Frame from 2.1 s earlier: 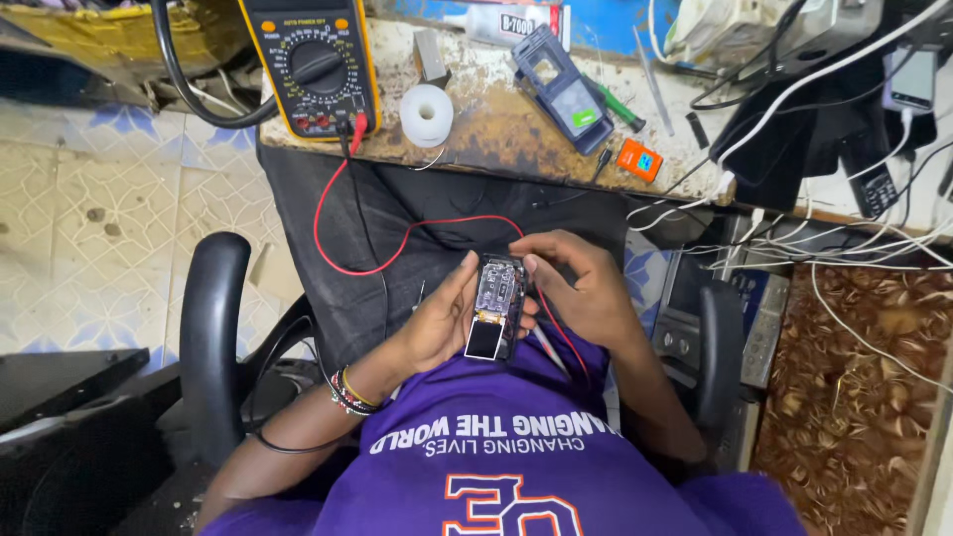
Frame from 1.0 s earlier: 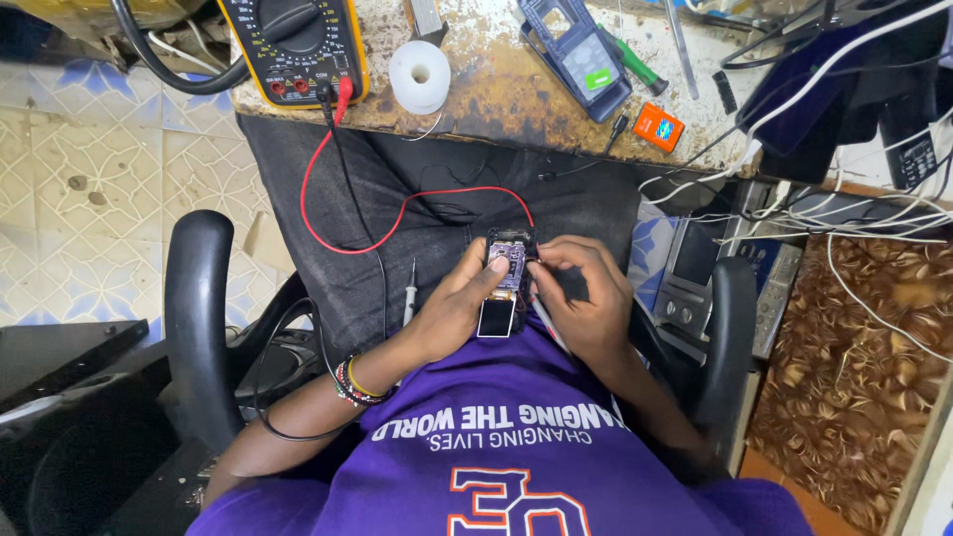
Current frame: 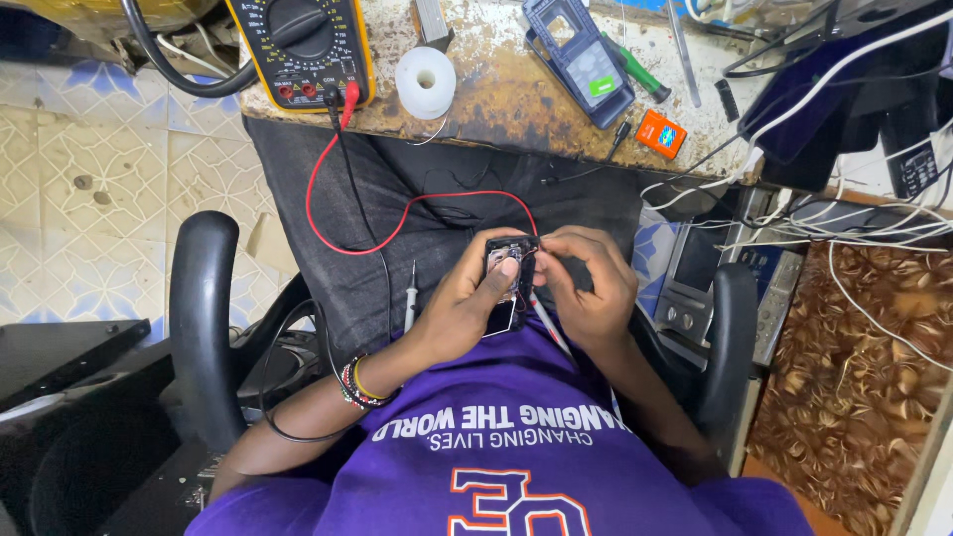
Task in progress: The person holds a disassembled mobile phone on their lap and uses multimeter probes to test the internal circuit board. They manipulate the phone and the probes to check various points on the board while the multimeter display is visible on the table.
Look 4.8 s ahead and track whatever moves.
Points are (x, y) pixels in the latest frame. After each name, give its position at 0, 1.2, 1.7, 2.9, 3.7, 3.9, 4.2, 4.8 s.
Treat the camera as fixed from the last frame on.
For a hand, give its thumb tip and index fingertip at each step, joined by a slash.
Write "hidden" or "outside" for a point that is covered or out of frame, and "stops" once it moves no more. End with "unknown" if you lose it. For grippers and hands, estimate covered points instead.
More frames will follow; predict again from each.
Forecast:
left hand: (521, 263)/(535, 234) (521, 259)/(530, 257) (500, 255)/(507, 257) (513, 262)/(525, 256) (513, 265)/(521, 258) (513, 267)/(520, 263) (514, 259)/(525, 254) (522, 261)/(531, 229)

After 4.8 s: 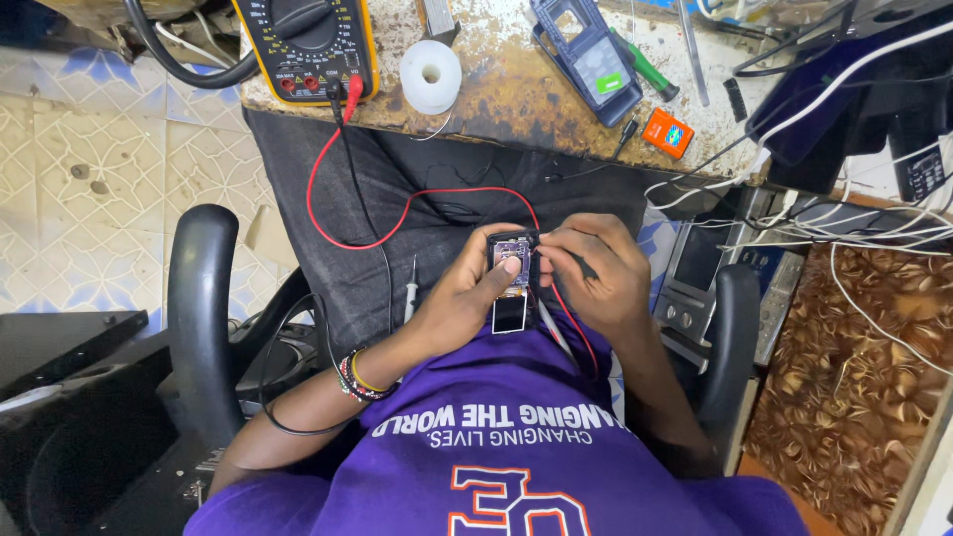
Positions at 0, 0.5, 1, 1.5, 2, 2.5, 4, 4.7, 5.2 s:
disassembled black phone with exposed circuit board and screen: (511, 281) (504, 262) (505, 261) (500, 267) (507, 276) (510, 277) (516, 280) (510, 245) (514, 251)
left hand: (525, 257)/(534, 225) (472, 233)/(506, 204) (483, 238)/(513, 199) (492, 244)/(509, 210) (523, 260)/(535, 220) (518, 260)/(528, 224) (514, 241)/(544, 220) (476, 222)/(509, 184) (487, 233)/(517, 191)
right hand: (547, 243)/(544, 235) (494, 282)/(526, 253) (494, 279)/(528, 250) (509, 267)/(530, 244) (540, 228)/(537, 219) (536, 227)/(534, 219) (556, 237)/(560, 213) (486, 264)/(521, 231) (500, 269)/(531, 236)

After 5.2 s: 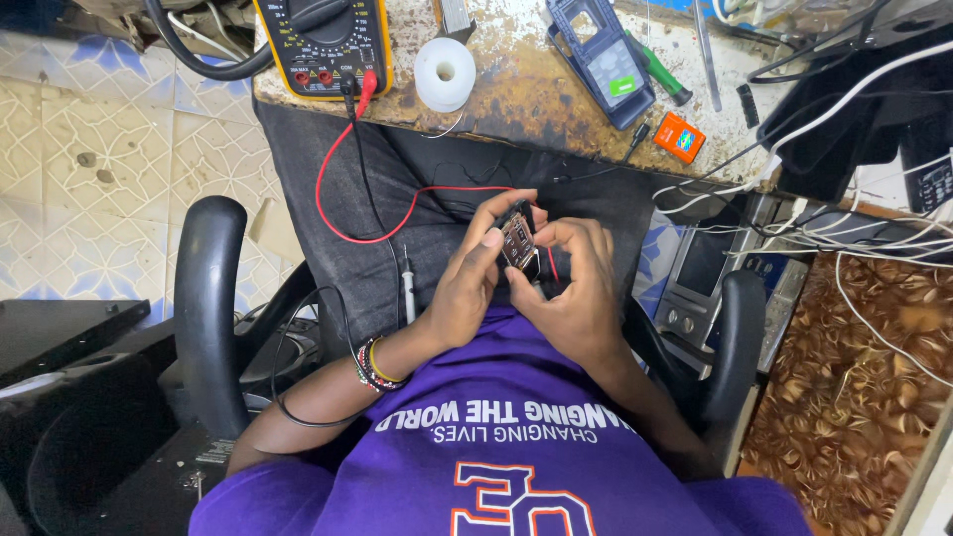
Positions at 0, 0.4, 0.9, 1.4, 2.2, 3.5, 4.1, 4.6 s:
disassembled black phone with exposed circuit board and screen: (523, 252) (521, 250) (519, 248) (516, 243) (516, 285) (531, 276) (536, 279) (525, 270)
left hand: (497, 234)/(527, 192) (515, 241)/(525, 192) (512, 237)/(526, 195) (510, 246)/(529, 196) (531, 258)/(551, 215) (532, 253)/(544, 232) (529, 263)/(534, 240) (525, 257)/(527, 238)
right hand: (508, 270)/(540, 238) (512, 269)/(543, 241) (510, 263)/(536, 239) (514, 258)/(540, 240) (550, 242)/(561, 213) (544, 255)/(543, 252) (548, 254)/(549, 255) (544, 256)/(553, 277)

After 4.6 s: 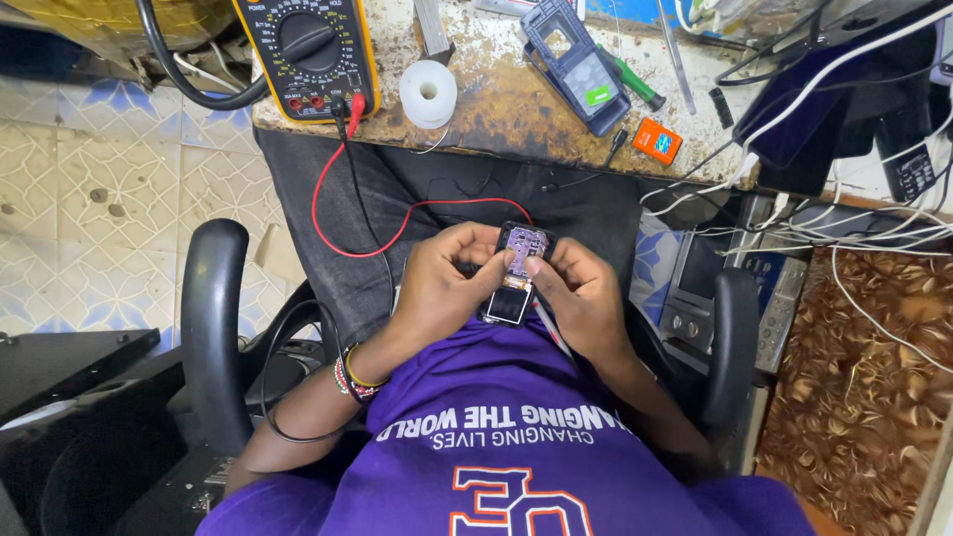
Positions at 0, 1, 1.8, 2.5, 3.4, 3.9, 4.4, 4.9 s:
disassembled black phone with exposed circuit board and screen: (515, 275) (518, 288) (534, 260) (521, 246) (521, 260) (514, 250) (505, 257) (521, 275)
left hand: (513, 263)/(515, 244) (515, 265)/(518, 237) (519, 290)/(546, 266) (508, 264)/(527, 221) (514, 262)/(534, 224) (509, 246)/(527, 213) (513, 251)/(526, 226) (535, 275)/(544, 261)
right hand: (533, 262)/(544, 282) (525, 257)/(534, 283) (587, 224)/(569, 205) (569, 251)/(554, 239) (537, 245)/(534, 235) (515, 281)/(516, 272) (514, 283)/(521, 265) (580, 242)/(593, 215)

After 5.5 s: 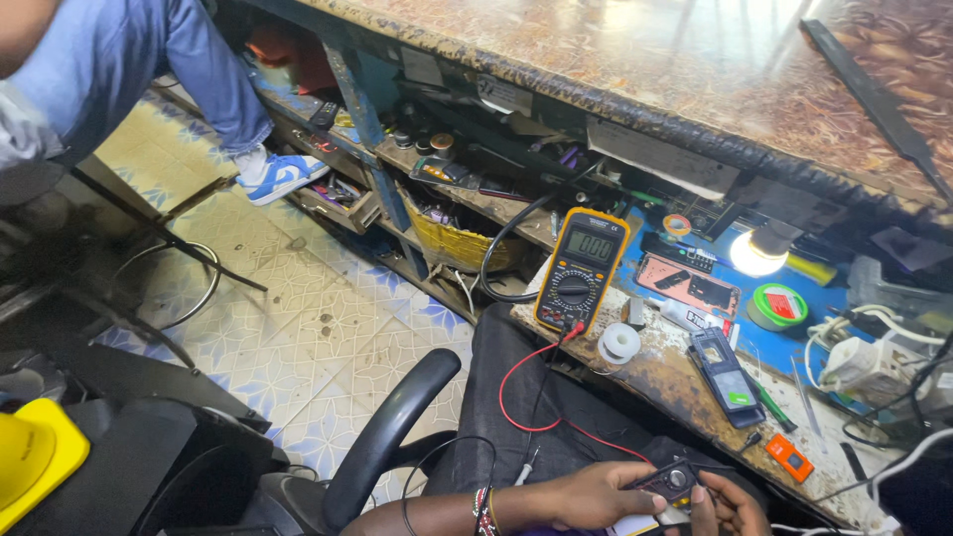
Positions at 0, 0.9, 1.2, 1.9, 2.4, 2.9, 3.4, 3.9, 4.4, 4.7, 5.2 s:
left hand: (662, 503)/(669, 503) (662, 502)/(667, 503) (663, 505)/(670, 504) (664, 504)/(671, 506) (660, 502)/(671, 505) (656, 501)/(680, 492) (656, 500)/(683, 489) (661, 506)/(683, 484) (636, 498)/(681, 494) (637, 500)/(670, 507) (657, 494)/(650, 519)
right hand: (698, 491)/(704, 475) (697, 490)/(702, 476) (694, 490)/(695, 474) (696, 489)/(699, 478) (695, 494)/(699, 480) (695, 499)/(699, 479) (698, 493)/(716, 475) (669, 477)/(701, 466) (660, 492)/(695, 453) (660, 499)/(693, 458) (672, 504)/(684, 468)

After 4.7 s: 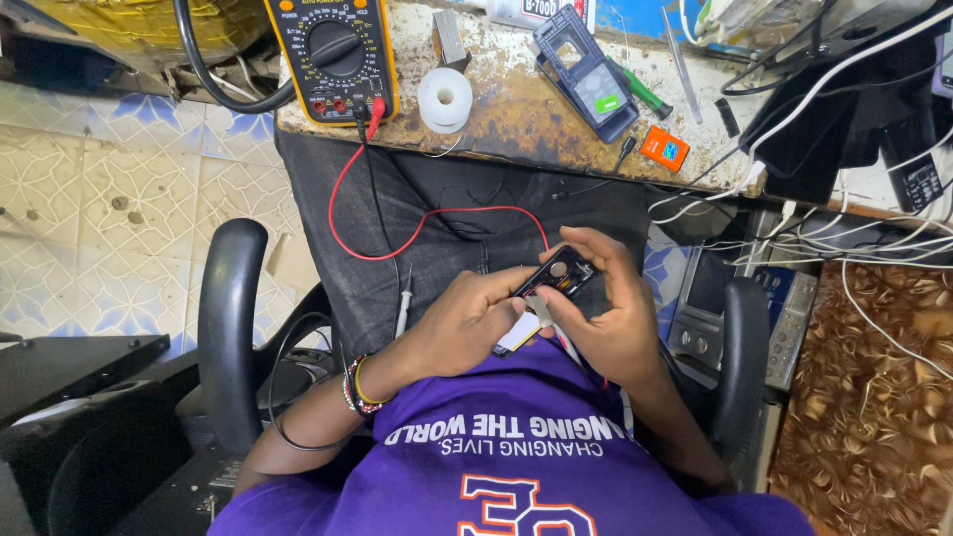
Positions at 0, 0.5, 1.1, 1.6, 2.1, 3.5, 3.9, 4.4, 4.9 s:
disassembled black phone with exposed circuit board and screen: (538, 296) (542, 300) (542, 299) (529, 291) (529, 287) (526, 295) (511, 284) (501, 269) (512, 291)
left hand: (518, 305)/(554, 285) (534, 301)/(534, 329) (545, 292)/(535, 323) (524, 276)/(553, 277) (544, 286)/(561, 277) (527, 266)/(531, 300) (518, 246)/(540, 272) (509, 249)/(523, 232) (508, 245)/(533, 259)
right hand: (541, 288)/(566, 227) (554, 287)/(559, 239) (553, 287)/(559, 258) (565, 292)/(582, 261) (549, 275)/(564, 276) (562, 274)/(568, 240) (554, 264)/(580, 218) (495, 322)/(496, 293) (543, 275)/(534, 260)

